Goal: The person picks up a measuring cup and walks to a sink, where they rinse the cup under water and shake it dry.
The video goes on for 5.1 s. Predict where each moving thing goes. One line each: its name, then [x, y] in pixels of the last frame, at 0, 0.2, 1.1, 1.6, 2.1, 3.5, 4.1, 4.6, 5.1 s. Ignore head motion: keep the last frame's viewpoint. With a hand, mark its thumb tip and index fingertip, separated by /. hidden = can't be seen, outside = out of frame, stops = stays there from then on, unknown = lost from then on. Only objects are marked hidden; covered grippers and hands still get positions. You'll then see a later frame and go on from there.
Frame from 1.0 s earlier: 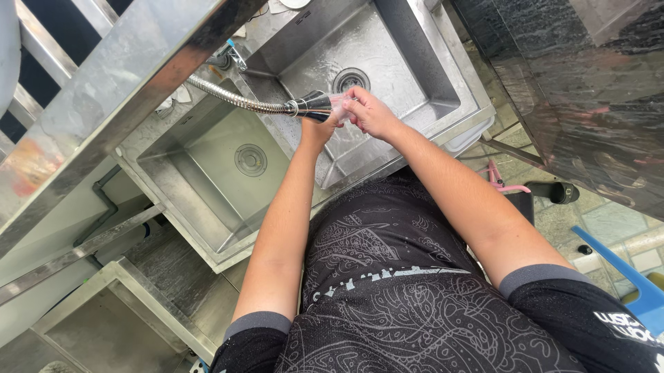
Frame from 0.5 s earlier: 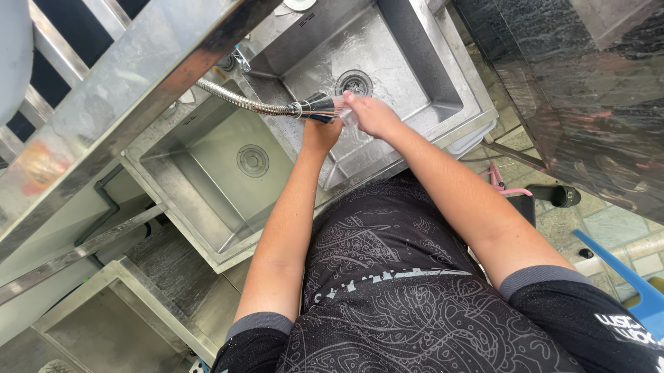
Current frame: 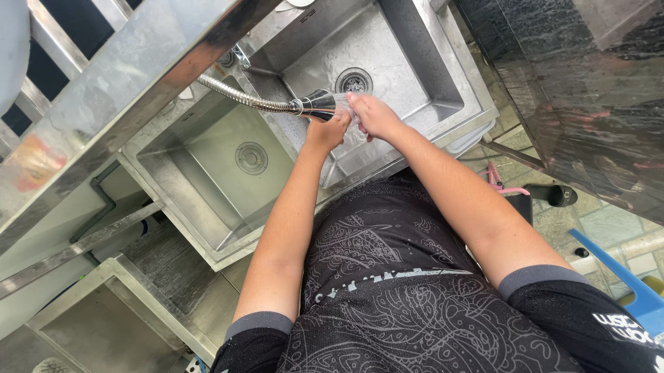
left hand: [346, 114]/[346, 119] [346, 109]/[345, 102] [348, 109]/[346, 123] [339, 112]/[336, 111] [345, 112]/[343, 106] [334, 93]/[340, 101] [336, 108]/[343, 118] [331, 108]/[333, 115] [332, 111]/[336, 114]
right hand: [349, 95]/[351, 115] [350, 95]/[349, 109] [353, 98]/[346, 104] [347, 98]/[341, 104] [355, 105]/[354, 99] [358, 133]/[345, 100] [355, 133]/[344, 113] [348, 133]/[331, 110] [347, 139]/[334, 117]

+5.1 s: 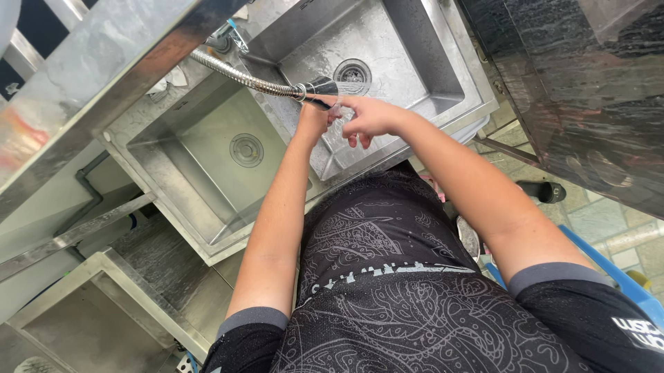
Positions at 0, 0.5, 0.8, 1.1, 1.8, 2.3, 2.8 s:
clear plastic measuring cup: [336, 110] [339, 100] [353, 78] [390, 62] [450, 103] [443, 136] [433, 81]
left hand: [332, 101]/[336, 104] [335, 93]/[348, 108] [320, 103]/[326, 97] [268, 66]/[260, 64] [265, 63]/[243, 42] [262, 66]/[256, 58] [253, 58]/[240, 54]
right hand: [349, 129]/[335, 107] [338, 119]/[337, 89] [351, 93]/[353, 61] [391, 77]/[400, 48] [422, 133]/[463, 61] [423, 157]/[471, 90] [418, 106]/[428, 66]

